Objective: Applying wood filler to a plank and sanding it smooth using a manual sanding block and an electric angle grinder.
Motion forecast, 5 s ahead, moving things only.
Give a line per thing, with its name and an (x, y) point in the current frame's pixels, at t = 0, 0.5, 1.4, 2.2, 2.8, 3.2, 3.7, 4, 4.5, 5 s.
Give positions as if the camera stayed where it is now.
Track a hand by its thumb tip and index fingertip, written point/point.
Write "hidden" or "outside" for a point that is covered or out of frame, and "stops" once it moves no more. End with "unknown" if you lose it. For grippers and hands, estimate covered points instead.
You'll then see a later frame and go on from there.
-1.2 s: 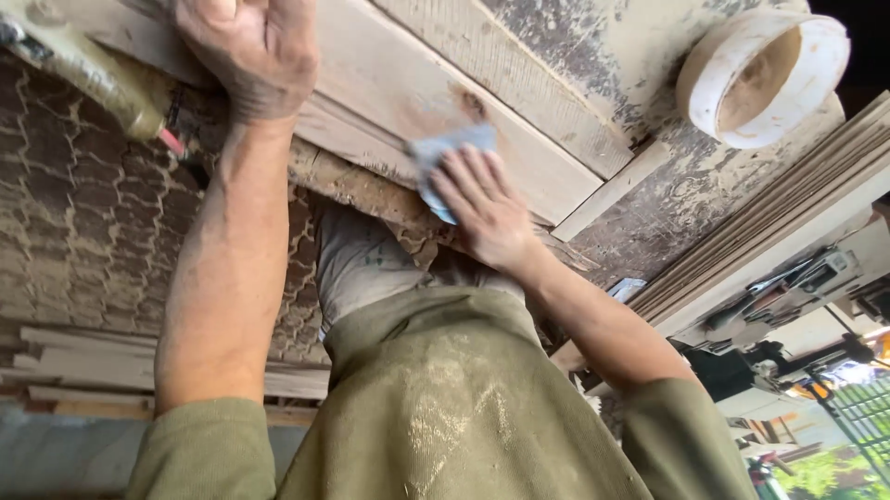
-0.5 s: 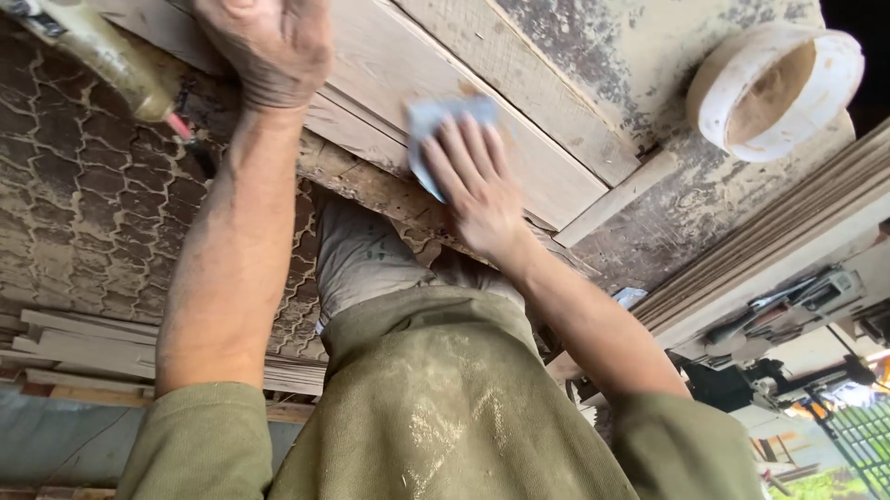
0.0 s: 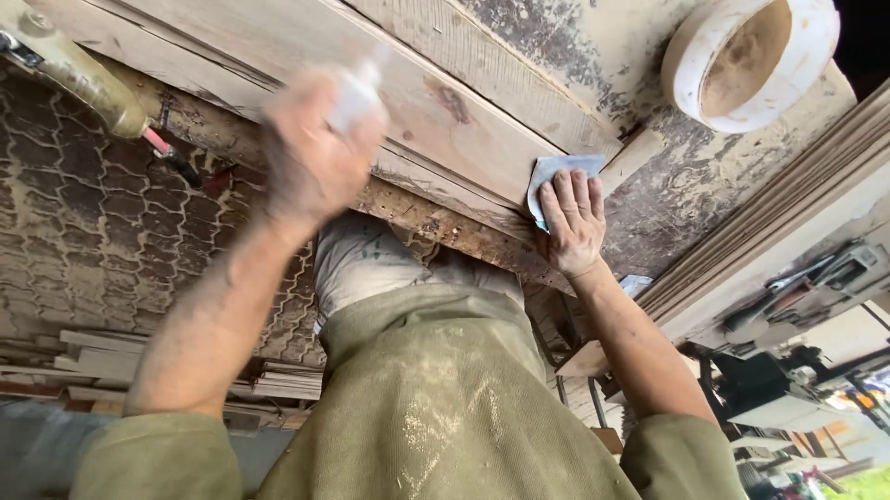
blue folded sandpaper: (559, 182) (558, 176) (560, 176) (560, 171) (644, 223) (644, 223) (644, 223) (644, 223) (584, 163) (475, 83)
small white glue bottle: (353, 100) (415, 143) (407, 142) (368, 179) (343, 214) (334, 230) (333, 233) (322, 230) (248, 115) (239, 5)
left hand: (359, 99)/(353, 116) (425, 148)/(407, 177) (415, 145)/(403, 176) (387, 189)/(358, 207) (361, 220)/(350, 229) (356, 241)/(347, 235) (361, 235)/(344, 247) (346, 234)/(333, 244) (264, 129)/(277, 137) (261, 2)/outside
right hand: (525, 229)/(539, 183) (527, 229)/(536, 179) (528, 227)/(536, 178) (532, 217)/(539, 173) (723, 82)/(733, 80) (778, 8)/(757, 28) (464, 100)/(456, 69) (592, 216)/(657, 187) (549, 200)/(575, 171) (430, 133)/(423, 88)

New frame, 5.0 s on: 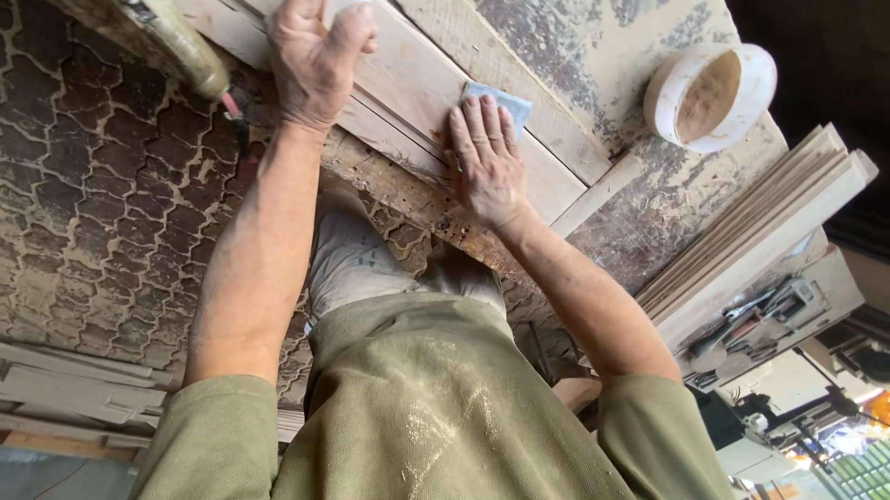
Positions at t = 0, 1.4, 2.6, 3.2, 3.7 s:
blue folded sandpaper: (496, 111) (397, 104) (657, 260) stops
small white glue bottle: (341, 11) (308, 6) (537, 256) (540, 247) (550, 251)
left hand: (360, 11)/outside (335, 7)/outside (543, 268)/(523, 268) (547, 257)/(528, 262) (551, 258)/(540, 269)
right hand: (454, 151)/(453, 111) (397, 157)/(366, 109) (591, 282)/(601, 262) (617, 268)/(600, 271) (625, 272)/(603, 275)

